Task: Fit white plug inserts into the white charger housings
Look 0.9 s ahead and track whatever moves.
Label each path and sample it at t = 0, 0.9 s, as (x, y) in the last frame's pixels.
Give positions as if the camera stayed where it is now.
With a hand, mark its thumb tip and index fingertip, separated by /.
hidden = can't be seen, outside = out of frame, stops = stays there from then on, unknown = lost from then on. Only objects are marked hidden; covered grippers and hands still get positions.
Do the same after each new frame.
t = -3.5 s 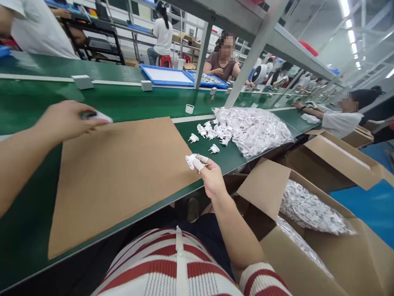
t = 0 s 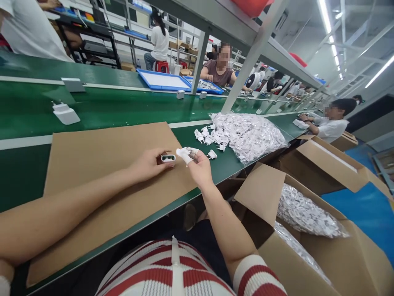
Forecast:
white plug insert: (182, 154) (171, 159)
right hand: (181, 154)/(182, 149) (175, 165)/(169, 161)

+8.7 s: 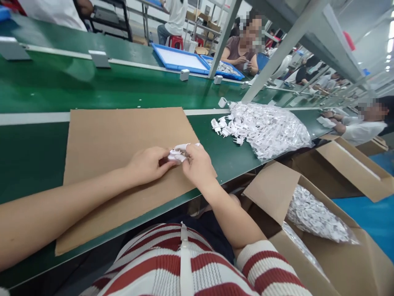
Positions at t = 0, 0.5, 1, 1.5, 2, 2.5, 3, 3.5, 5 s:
white charger housing: (175, 156) (143, 125) (79, 62) (79, 62) (79, 62) (79, 62) (79, 62) (79, 62) hidden
white plug insert: (178, 153) (136, 111) (66, 42) (66, 42) (66, 42) (66, 42) (66, 42) (66, 42) hidden
white charger housing: (222, 102) (222, 102) (222, 102) (222, 102) (222, 102) (222, 102) (222, 102) hidden (181, 118)
white plug insert: hidden hidden (214, 122) (206, 122) (203, 134) (206, 131) (207, 134) (212, 134) (184, 140)
right hand: (188, 157)/(176, 153) (197, 165)/(196, 154) (213, 129)/(213, 121) (209, 127)/(205, 122) (207, 141)/(202, 133) (209, 139)/(204, 135) (209, 140)/(206, 137) (213, 135)/(212, 129) (193, 147)/(182, 142)

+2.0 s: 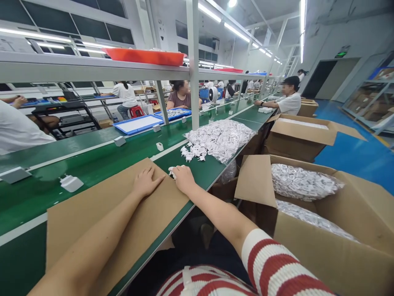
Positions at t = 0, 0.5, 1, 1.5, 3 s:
white charger housing: (159, 146) (159, 146) (159, 146) hidden (120, 180)
white plug insert: (172, 171) (173, 168) (174, 170) (176, 168) (156, 185)
right hand: (177, 174)/(171, 170) (178, 173)/(173, 172) (177, 173)/(175, 173) (176, 169)/(175, 164) (164, 186)/(155, 187)

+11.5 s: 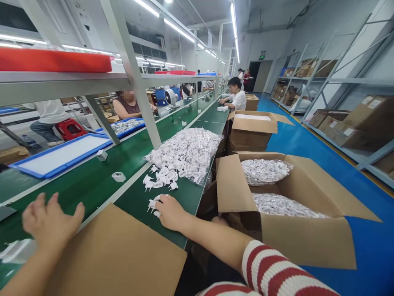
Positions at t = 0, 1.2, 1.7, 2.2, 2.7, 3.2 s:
white charger housing: (119, 177) (119, 257) (116, 261) (116, 267) (112, 271) (111, 271)
white plug insert: (153, 205) (157, 220) (161, 233) (143, 231) (126, 252) (129, 248)
left hand: (83, 204)/(57, 192) (131, 248)/(122, 247) (130, 255)/(124, 248) (131, 261)/(126, 251) (130, 261)/(128, 250) (129, 261)/(127, 241)
right hand: (160, 213)/(155, 209) (163, 210)/(157, 210) (174, 231)/(160, 238) (147, 237)/(143, 222) (134, 247)/(125, 245) (143, 241)/(126, 244)

